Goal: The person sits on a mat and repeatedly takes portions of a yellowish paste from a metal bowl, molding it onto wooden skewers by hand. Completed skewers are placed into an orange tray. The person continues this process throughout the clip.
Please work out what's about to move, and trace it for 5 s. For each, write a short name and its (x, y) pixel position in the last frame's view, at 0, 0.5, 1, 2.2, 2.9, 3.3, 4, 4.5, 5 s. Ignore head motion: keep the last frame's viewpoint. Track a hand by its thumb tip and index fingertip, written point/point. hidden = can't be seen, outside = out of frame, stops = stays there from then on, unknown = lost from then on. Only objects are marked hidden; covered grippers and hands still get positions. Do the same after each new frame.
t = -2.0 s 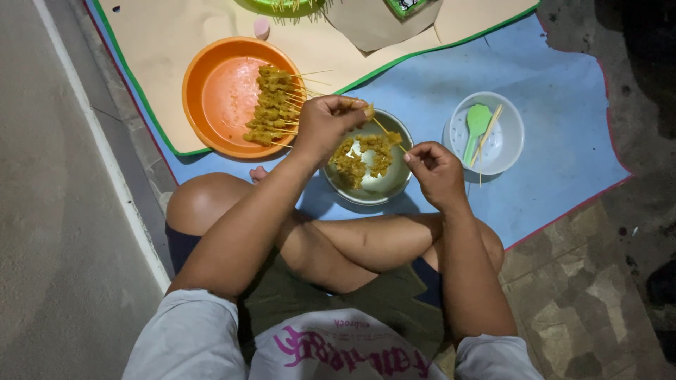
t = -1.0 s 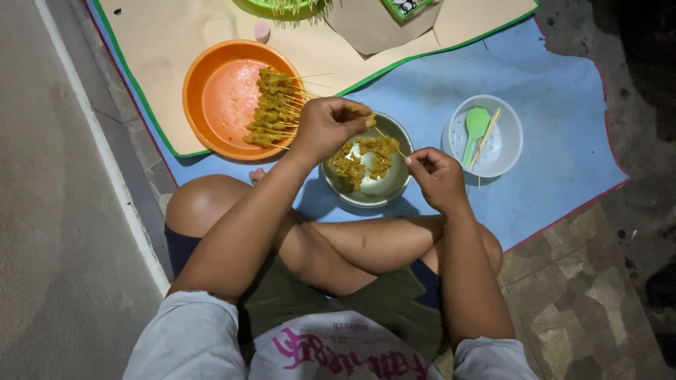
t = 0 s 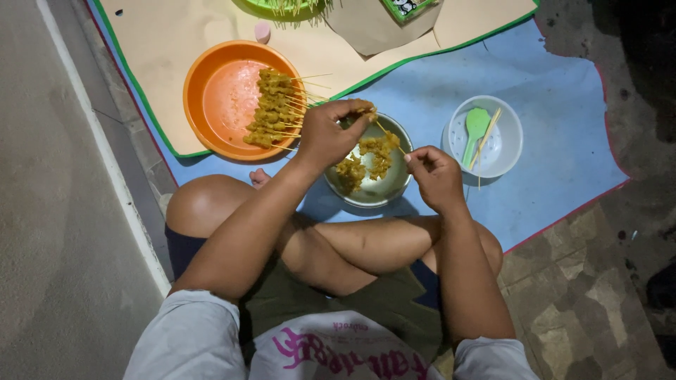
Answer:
left hand: (370, 114)/(371, 101) (364, 110)/(368, 99) (367, 111)/(368, 101) (365, 105)/(355, 90) (367, 107)/(356, 90) (369, 110)/(363, 94) (369, 109)/(359, 90) (370, 112)/(366, 93) (365, 107)/(362, 89)
right hand: (408, 155)/(407, 157) (407, 156)/(406, 158) (406, 156)/(405, 158) (394, 161)/(391, 165) (393, 158)/(391, 162) (395, 158)/(394, 160) (399, 161)/(399, 166) stops

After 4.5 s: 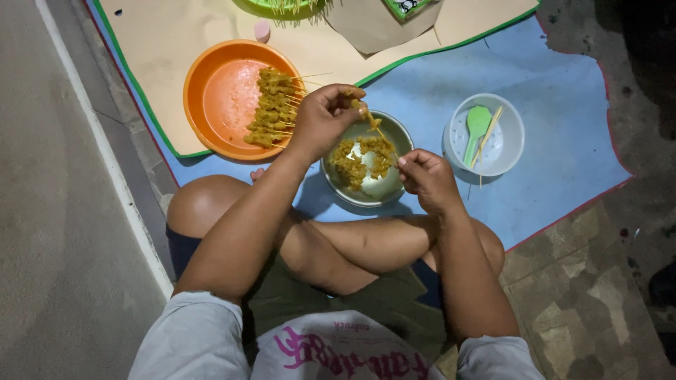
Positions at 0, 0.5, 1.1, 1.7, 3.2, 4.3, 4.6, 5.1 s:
left hand: (371, 111)/(366, 92) (365, 106)/(362, 87) (369, 109)/(363, 88) (366, 107)/(360, 82) (369, 111)/(372, 109) (363, 115)/(367, 114) (364, 121)/(367, 120) (364, 126)/(366, 125)

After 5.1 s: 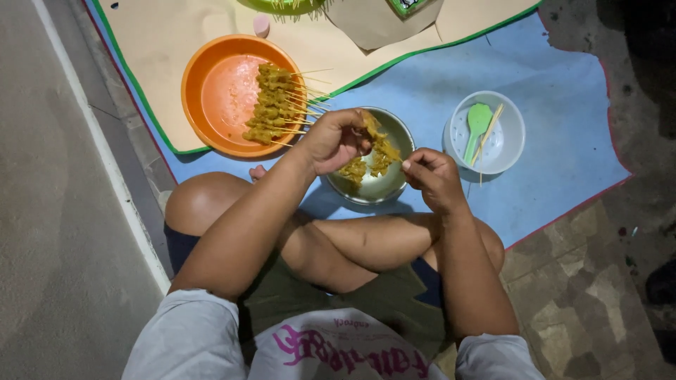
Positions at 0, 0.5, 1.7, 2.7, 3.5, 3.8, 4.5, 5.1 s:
wooden skewer with yellow marinated meat: (381, 140) (382, 143) (385, 126) (385, 125) (386, 124) (385, 125) (385, 128) (384, 134)
left hand: (365, 124)/(367, 123) (368, 134)/(374, 126) (369, 115)/(370, 87) (370, 117)/(372, 90) (365, 112)/(364, 80) (371, 111)/(362, 82) (370, 112)/(361, 84) (371, 116)/(366, 89)

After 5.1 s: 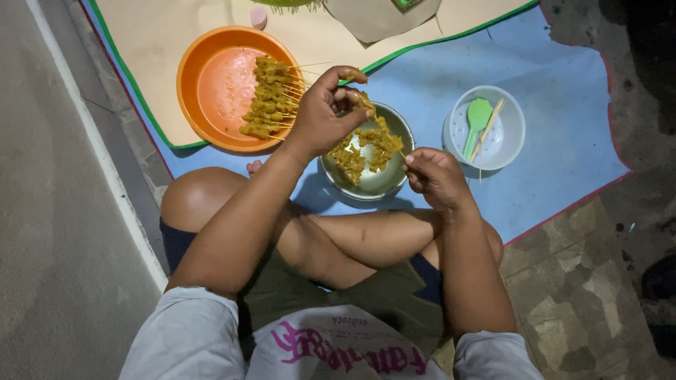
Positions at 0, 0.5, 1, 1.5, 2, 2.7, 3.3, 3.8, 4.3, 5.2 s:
left hand: (371, 110)/(366, 82) (367, 113)/(365, 82) (368, 115)/(370, 86) (370, 116)/(372, 89) (369, 118)/(373, 89) (367, 126)/(374, 87) (357, 122)/(373, 109) (365, 123)/(371, 110) stops

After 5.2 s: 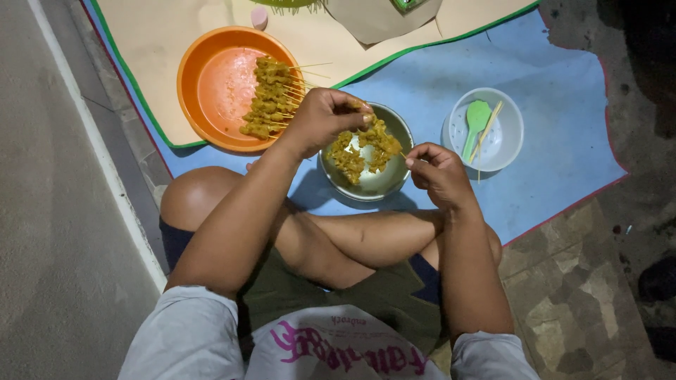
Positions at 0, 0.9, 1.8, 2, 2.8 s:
left hand: (371, 122)/(372, 108) (373, 122)/(373, 109) (372, 120)/(372, 109) (370, 119)/(370, 109) (366, 98)/(373, 99)

